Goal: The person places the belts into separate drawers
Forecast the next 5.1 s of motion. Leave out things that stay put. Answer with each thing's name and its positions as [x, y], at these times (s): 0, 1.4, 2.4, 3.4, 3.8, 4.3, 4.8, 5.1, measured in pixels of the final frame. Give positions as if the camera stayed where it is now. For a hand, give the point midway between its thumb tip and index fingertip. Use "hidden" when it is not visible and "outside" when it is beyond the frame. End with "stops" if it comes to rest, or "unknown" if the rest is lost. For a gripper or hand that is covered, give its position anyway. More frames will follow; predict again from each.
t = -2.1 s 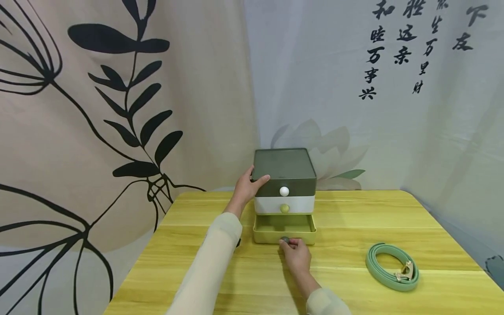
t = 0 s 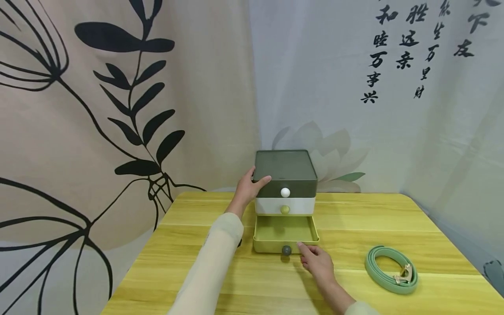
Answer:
coiled green belt: [391, 269] [391, 269] [391, 269] [393, 270] [392, 270] [390, 266] [376, 254] [367, 245]
right hand: [297, 245] [353, 237] [400, 248] [398, 267] [396, 272] [394, 270] [380, 256] [370, 249]

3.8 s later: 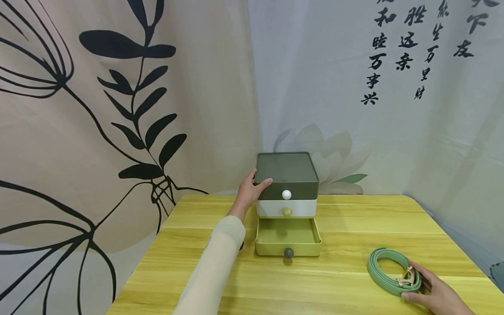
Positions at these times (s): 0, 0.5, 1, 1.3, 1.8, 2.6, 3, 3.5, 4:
coiled green belt: [395, 271] [392, 268] [378, 256] [369, 246] [356, 239] [338, 233] [326, 232] [313, 232] [304, 233]
right hand: [399, 274] [397, 272] [383, 258] [373, 251] [361, 242] [342, 236] [331, 235] [317, 235] [308, 235]

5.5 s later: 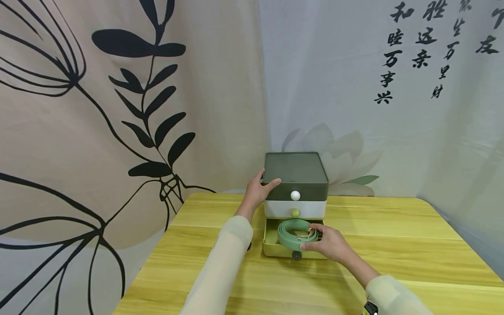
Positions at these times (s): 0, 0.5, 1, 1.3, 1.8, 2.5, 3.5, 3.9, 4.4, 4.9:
right hand: [300, 235] [299, 234] [297, 233] [295, 233] [294, 232] [298, 227] [300, 229] [299, 237] [297, 241] [294, 248]

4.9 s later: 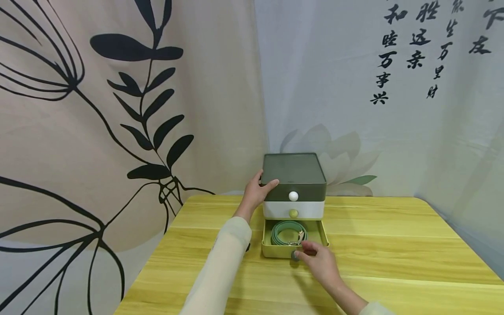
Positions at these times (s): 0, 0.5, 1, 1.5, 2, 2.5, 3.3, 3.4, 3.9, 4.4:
yellow-green drawer with dark knob: [295, 241] [295, 241] [294, 240] [295, 240] [294, 238] [294, 236] [293, 232] [293, 231] [294, 229] [293, 226]
right hand: [292, 248] [291, 255] [290, 257] [291, 256] [289, 251] [290, 247] [290, 239] [290, 238] [290, 234] [290, 231]

